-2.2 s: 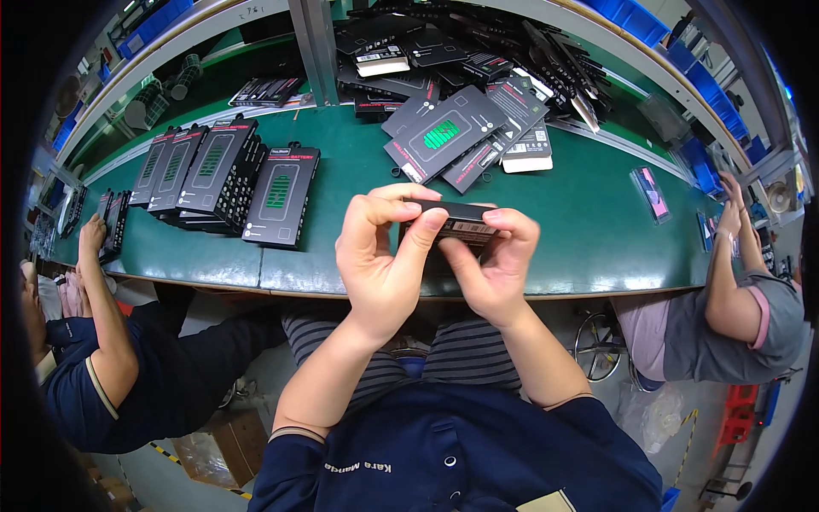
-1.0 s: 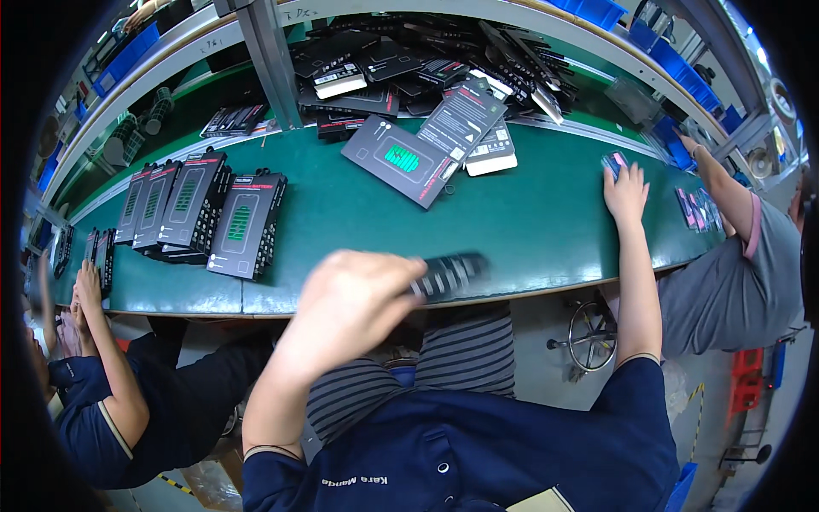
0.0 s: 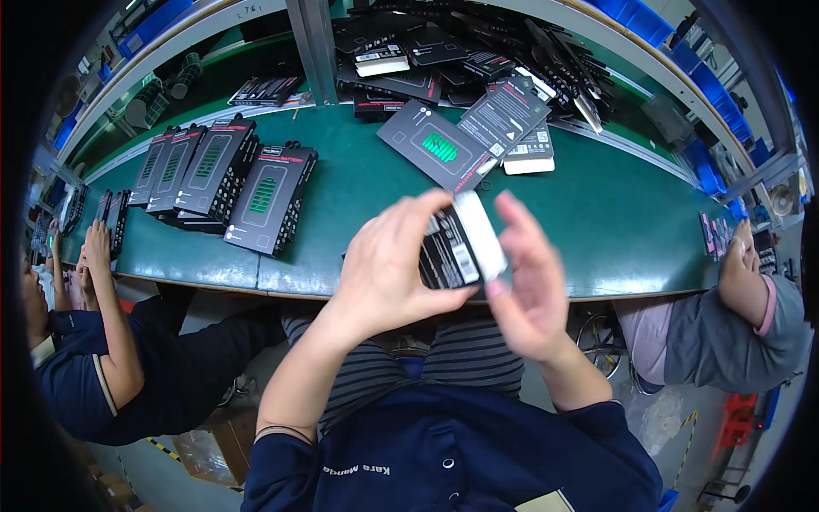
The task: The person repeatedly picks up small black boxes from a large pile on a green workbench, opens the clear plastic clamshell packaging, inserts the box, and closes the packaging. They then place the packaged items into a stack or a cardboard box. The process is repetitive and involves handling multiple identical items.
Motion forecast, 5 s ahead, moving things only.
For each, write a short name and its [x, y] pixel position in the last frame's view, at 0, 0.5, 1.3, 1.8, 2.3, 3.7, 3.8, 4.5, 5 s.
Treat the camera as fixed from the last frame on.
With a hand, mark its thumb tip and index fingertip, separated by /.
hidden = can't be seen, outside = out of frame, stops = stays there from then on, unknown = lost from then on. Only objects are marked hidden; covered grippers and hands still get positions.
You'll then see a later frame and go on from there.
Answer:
black battery box with green graphic: [442, 246] [415, 253] [304, 196] [260, 180] [251, 198] stops
left hand: [464, 286]/[444, 200] [415, 243]/[368, 213] [301, 215]/[277, 169] [305, 216]/[301, 204] [241, 388]/[233, 387] outside outside outside outside
right hand: [493, 288]/[483, 238] [453, 246]/[452, 230] [383, 315]/[399, 307] [384, 306]/[396, 301] [354, 364]/[356, 370] [411, 226]/[415, 236] [423, 223]/[430, 232] [416, 229]/[416, 237] [406, 227]/[400, 236]

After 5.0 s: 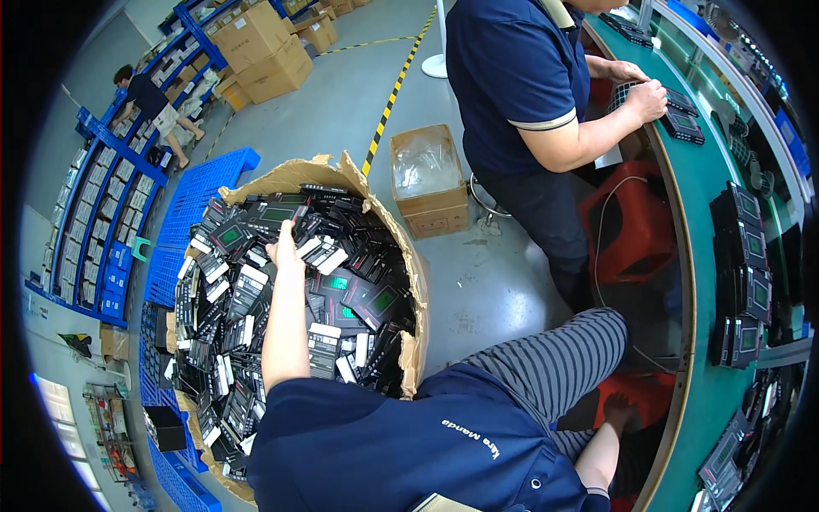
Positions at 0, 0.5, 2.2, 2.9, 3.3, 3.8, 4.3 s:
bunch of empty black boxes: [278, 216] [674, 379] [744, 432] [743, 445] [742, 445] [739, 447] hidden
bunch of empty black boxes: hidden hidden [318, 205] [320, 205] [321, 216] [362, 168] [741, 440]
left hand: [289, 218]/[281, 230] [595, 387]/[670, 331] [367, 214]/[326, 235] [350, 215]/[336, 224] [334, 229]/[325, 231] [305, 183]/[308, 171] [762, 407]/[758, 400]
right hand: [635, 401]/[626, 394] [631, 425]/[663, 380] unknown

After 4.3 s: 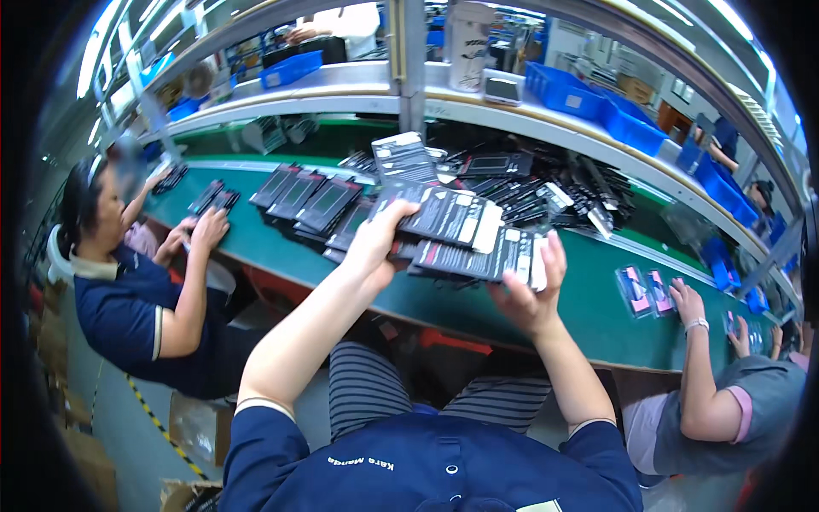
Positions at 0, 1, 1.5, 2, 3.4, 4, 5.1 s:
bunch of empty black boxes: [450, 228] [489, 180] stops
black battery box with green graphic: hidden [531, 310] [522, 310] [506, 322] [370, 226] [357, 220] [357, 220]
clear blister tray with pink battery: [633, 291] [633, 291] [603, 294] [536, 325] hidden hidden hidden
black battery box with green graphic: hidden [423, 213] [423, 213] [423, 213] [423, 213] [455, 321] [469, 277]
left hand: [413, 207]/[415, 208] [477, 293]/[493, 233] [508, 349]/[514, 314] [494, 348]/[519, 296] [372, 235]/[375, 210] [454, 355]/[475, 305] [489, 303]/[460, 252]
right hand: [495, 280]/[497, 278] [555, 344]/[550, 324] [595, 311]/[610, 300] [543, 349]/[537, 317] [415, 268]/[416, 253] [638, 275]/[646, 275] [495, 285]/[480, 264]

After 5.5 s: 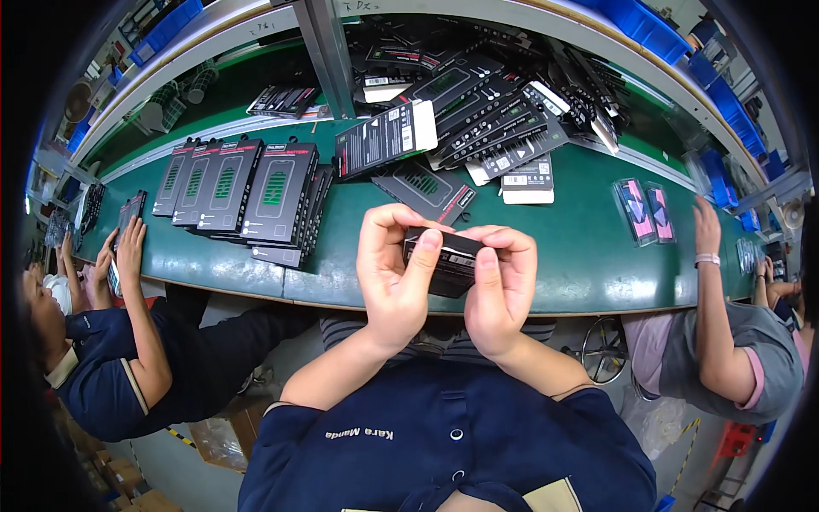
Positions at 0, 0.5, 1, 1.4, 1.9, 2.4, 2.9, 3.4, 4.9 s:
black battery box with green graphic: [442, 262] [420, 266] [269, 193] stops
black battery box with green graphic: [385, 138] [385, 138] [400, 161] [463, 289] [463, 286] [428, 254] [430, 262] [356, 252] [348, 247]
clear blister tray with pink battery: [635, 210] [635, 210] [635, 210] [634, 205] [528, 289] hidden hidden hidden hidden
black battery box with green graphic: [425, 189] [425, 189] [425, 189] [425, 189] [425, 189] [425, 189] [425, 189] [425, 189] [481, 273]
left hand: [434, 236]/[415, 226] [379, 242]/[364, 204] [358, 227]/[352, 174] [467, 325]/[487, 275] [464, 315]/[473, 252] [453, 261]/[406, 229] [424, 244]/[402, 235] [353, 260]/[336, 225] [482, 306]/[484, 230]
right hand: [479, 255]/[486, 241] [413, 323]/[439, 327] [428, 205]/[433, 199] [619, 215]/[630, 206] [527, 315]/[519, 284] [472, 253]/[454, 227] [459, 254]/[482, 244] [412, 279]/[430, 244] [516, 303]/[496, 283]

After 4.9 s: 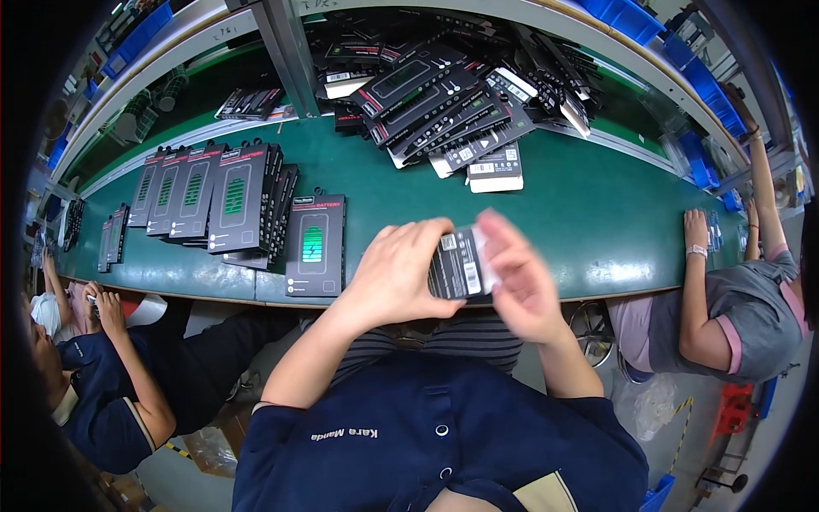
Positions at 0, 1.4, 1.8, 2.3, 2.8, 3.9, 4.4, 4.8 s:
black battery box with green graphic: [448, 265] [322, 244] [315, 204] [280, 187] [250, 192] stops
left hand: [453, 298]/[451, 221] [327, 255]/[321, 220] [338, 244]/[342, 231] [310, 217]/[310, 208] [268, 234]/[261, 220] [240, 344]/[236, 332] [336, 366]/[334, 364] [324, 360]/[326, 360]
right hand: [488, 293]/[464, 274] [384, 301]/[396, 292] [386, 303]/[394, 295] [393, 299]/[401, 294] [396, 298]/[403, 293] [415, 274]/[425, 272] [397, 285]/[404, 285] [388, 282]/[394, 281]

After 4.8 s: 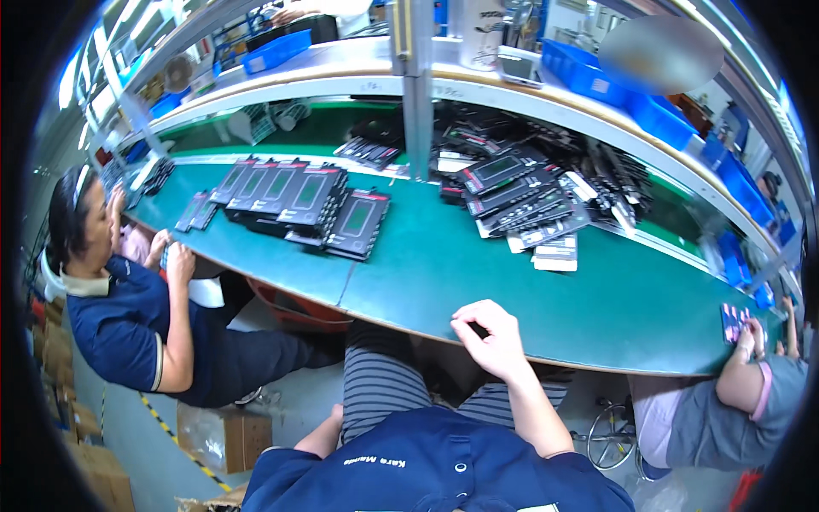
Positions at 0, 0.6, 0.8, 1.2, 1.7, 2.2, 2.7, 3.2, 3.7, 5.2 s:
left hand: [351, 403]/[353, 404] [378, 348]/[392, 358] [376, 345]/[391, 356] [383, 355]/[356, 339] [455, 408]/[455, 395] [357, 319]/[354, 302] [193, 270]/[187, 262] [187, 265]/[182, 260] [181, 260]/[177, 259] [452, 388]/[455, 391]
right hand: [454, 325]/[459, 325] [452, 328]/[455, 324] [453, 328]/[456, 323] [451, 327]/[454, 322] [450, 327]/[453, 324] [448, 329]/[452, 329] [447, 329]/[451, 329] [447, 331]/[451, 331] [444, 331]/[448, 330] [452, 317]/[455, 304]

